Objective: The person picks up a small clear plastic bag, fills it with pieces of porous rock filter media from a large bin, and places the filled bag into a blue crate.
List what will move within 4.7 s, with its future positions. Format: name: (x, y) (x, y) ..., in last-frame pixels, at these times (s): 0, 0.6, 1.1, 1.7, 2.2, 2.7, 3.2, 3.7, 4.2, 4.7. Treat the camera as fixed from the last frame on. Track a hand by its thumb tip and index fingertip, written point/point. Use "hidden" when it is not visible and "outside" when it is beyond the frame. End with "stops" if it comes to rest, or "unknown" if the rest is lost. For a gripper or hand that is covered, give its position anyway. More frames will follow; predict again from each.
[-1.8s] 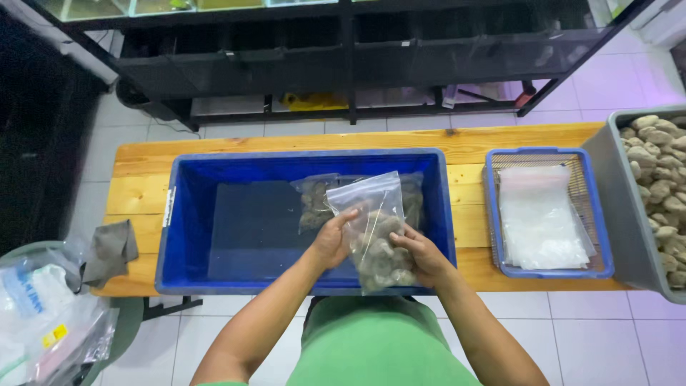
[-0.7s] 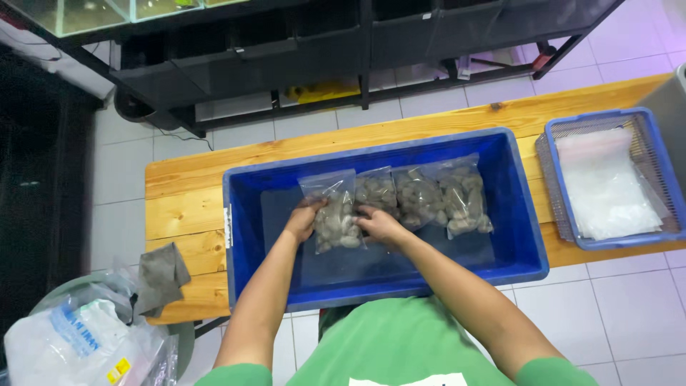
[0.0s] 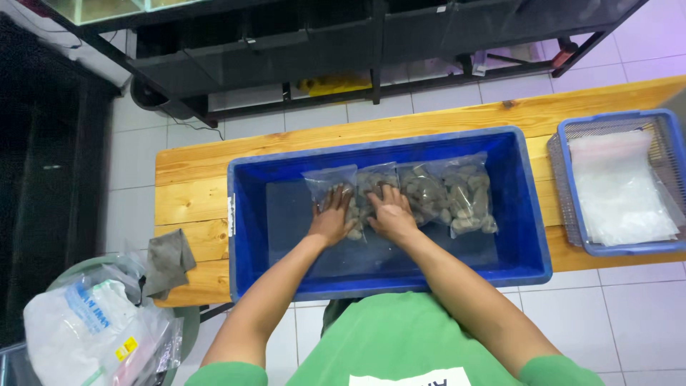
clear bag filled with rocks: (378, 193) (378, 193) (377, 203) (375, 206) (377, 201) (375, 201) stops
clear bag filled with rocks: (424, 193) (424, 193) (424, 193) (424, 193) (424, 193) (424, 193) (419, 195) (422, 201) (427, 216) (423, 195)
left hand: (355, 220)/(351, 192) (365, 212)/(355, 203) (379, 211)/(367, 223) (377, 211)/(359, 204) (369, 230)/(352, 206) (375, 242)/(377, 210) (422, 210)/(405, 204) (430, 214)/(401, 201) (428, 208)/(420, 213) (431, 213)/(405, 188)
right hand: (370, 220)/(371, 196) (377, 211)/(391, 185) (381, 203)/(400, 201) (374, 205)/(391, 204) (388, 220)/(402, 208) (385, 224)/(392, 210) (423, 201)/(438, 193) (424, 208)/(440, 197) (427, 208)/(429, 211) (431, 192)/(437, 180)

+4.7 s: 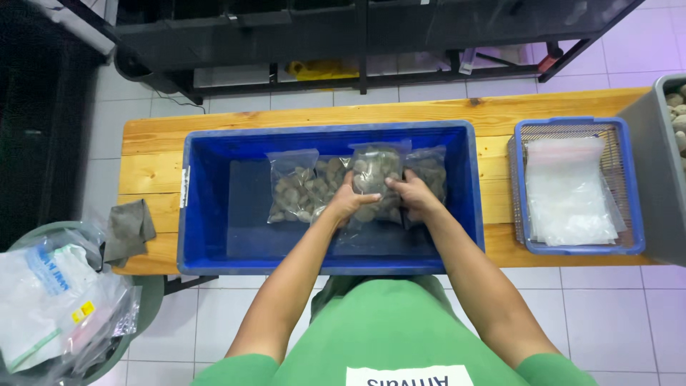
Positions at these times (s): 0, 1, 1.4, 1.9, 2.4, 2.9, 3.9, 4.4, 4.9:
left hand: (381, 200)/(362, 174) (386, 218)/(386, 190) (343, 203)/(336, 173) (340, 195)/(326, 165) (339, 189)/(317, 171) (390, 188)/(388, 171) (567, 218)/(558, 202) (577, 211)/(576, 202) (564, 160)/(565, 147)
right hand: (383, 179)/(394, 169) (410, 185)/(416, 177) (354, 219)/(356, 182) (354, 209)/(359, 182) (356, 211)/(360, 181) (394, 193)/(392, 170) (565, 230)/(557, 204) (600, 208)/(592, 197) (612, 206)/(604, 194)

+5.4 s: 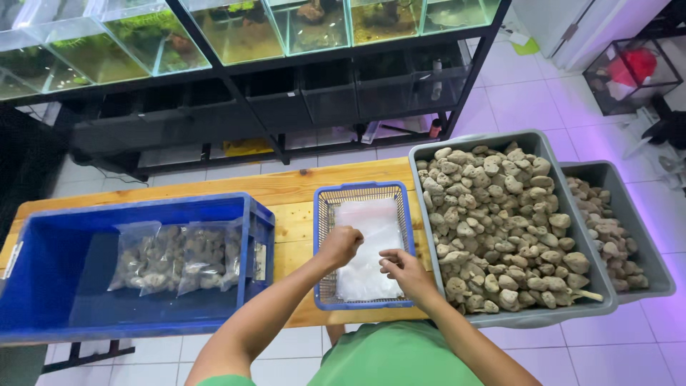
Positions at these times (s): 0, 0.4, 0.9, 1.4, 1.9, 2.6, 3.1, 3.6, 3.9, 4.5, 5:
small clear zip bag: hidden hidden hidden hidden (370, 261) (393, 277) (395, 282) (395, 272) (417, 259) (492, 272) (512, 264)
left hand: (363, 243)/(360, 243) (363, 258)/(362, 253) (357, 240)/(361, 226) (358, 241)/(366, 234) (365, 249)/(368, 250) (412, 282)/(398, 272) (395, 283)/(387, 278) (398, 278)/(397, 277) (425, 279)/(425, 277) (541, 323)/(548, 250) (559, 298)/(526, 230)
right hand: (383, 262)/(381, 253) (368, 247)/(379, 243) (378, 253)/(381, 249) (381, 255)/(381, 253) (386, 255)/(386, 255) (398, 271)/(403, 257) (402, 281)/(403, 262) (421, 274)/(411, 267) (430, 289)/(434, 260) (541, 297)/(526, 264) (586, 267)/(572, 256)

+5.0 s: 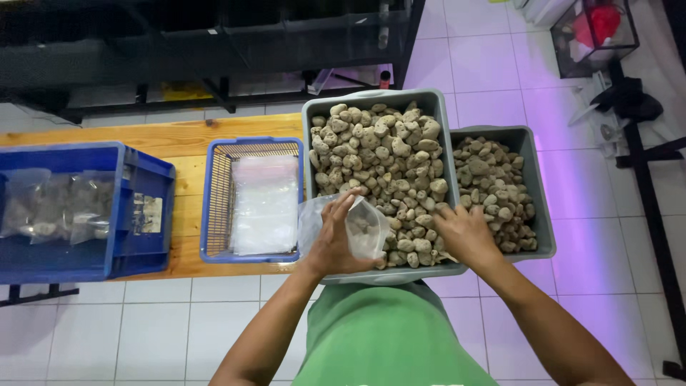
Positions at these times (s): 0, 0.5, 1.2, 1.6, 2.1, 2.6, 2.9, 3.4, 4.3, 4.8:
small clear zip bag: (343, 228) (337, 220) (330, 213) (330, 213) (326, 227) (341, 219) (339, 217) (335, 223) stops
tan porous rock: hidden hidden hidden hidden (381, 196) (339, 217) hidden hidden hidden hidden
left hand: (386, 261)/(355, 195) (378, 255)/(334, 183) (358, 233)/(315, 180) (351, 234)/(299, 177) (354, 250)/(282, 187) (364, 238)/(313, 184) (360, 238)/(338, 200) (353, 258)/(332, 224) (330, 226)/(332, 224) (322, 233)/(326, 231)
right hand: (448, 231)/(437, 220) (423, 217)/(424, 195) (377, 191)/(378, 186) (335, 248)/(347, 250) (376, 204)/(382, 195) (357, 214)/(356, 196) (392, 207)/(390, 200) (402, 229)/(402, 220) (396, 231)/(397, 225) (406, 235)/(404, 229)

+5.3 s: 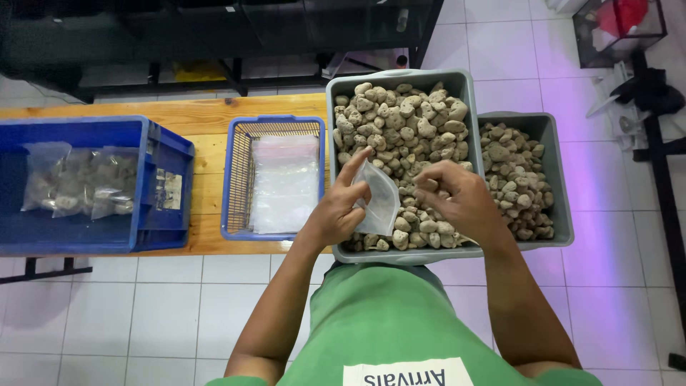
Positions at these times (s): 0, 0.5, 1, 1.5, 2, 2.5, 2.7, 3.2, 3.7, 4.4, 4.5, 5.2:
small pale porous rock: hidden hidden hidden hidden hidden hidden hidden hidden hidden (380, 162) (393, 148) hidden
left hand: (356, 209)/(363, 207) (354, 210)/(358, 210) (358, 203)/(359, 202) (364, 200)/(364, 200) (352, 193)/(352, 196) (352, 195)/(353, 197) (353, 198)/(353, 200) (351, 199)/(352, 201) (351, 198)/(352, 200) (348, 198)/(349, 201) (349, 198)/(350, 199) (355, 196)/(355, 199)
right hand: (414, 194)/(415, 180) (422, 179)/(423, 167) (448, 210)/(446, 201) (434, 180)/(433, 167) (405, 162)/(403, 159) (370, 191)/(378, 187) (371, 192)/(379, 191) (370, 189)/(381, 179) (378, 175)/(383, 170) (380, 167)/(386, 165) (398, 154)/(397, 155) (391, 239)/(389, 222)

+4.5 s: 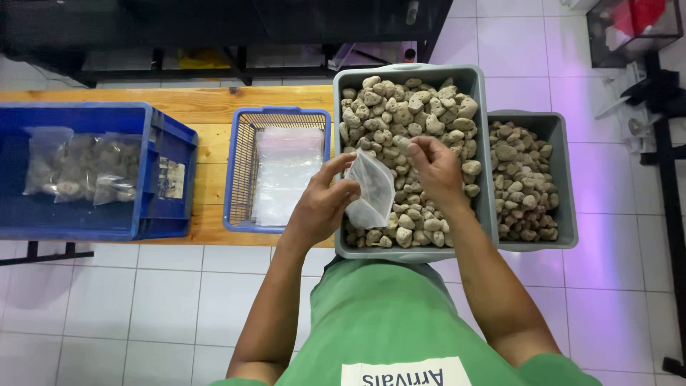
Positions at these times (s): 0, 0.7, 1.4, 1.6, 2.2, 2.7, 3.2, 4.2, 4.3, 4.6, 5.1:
pale oval porous rock: hidden hidden (423, 174) (405, 174) hidden hidden hidden hidden hidden hidden hidden
right hand: (407, 150)/(405, 151) (395, 235)/(394, 218) (433, 175)/(433, 165) (412, 176)/(416, 160) (387, 203)/(389, 203) (381, 207)/(384, 208) (394, 201)/(398, 202) (419, 224)/(412, 209) (418, 222)/(411, 208) (418, 210)/(415, 194) (390, 194)/(385, 175)

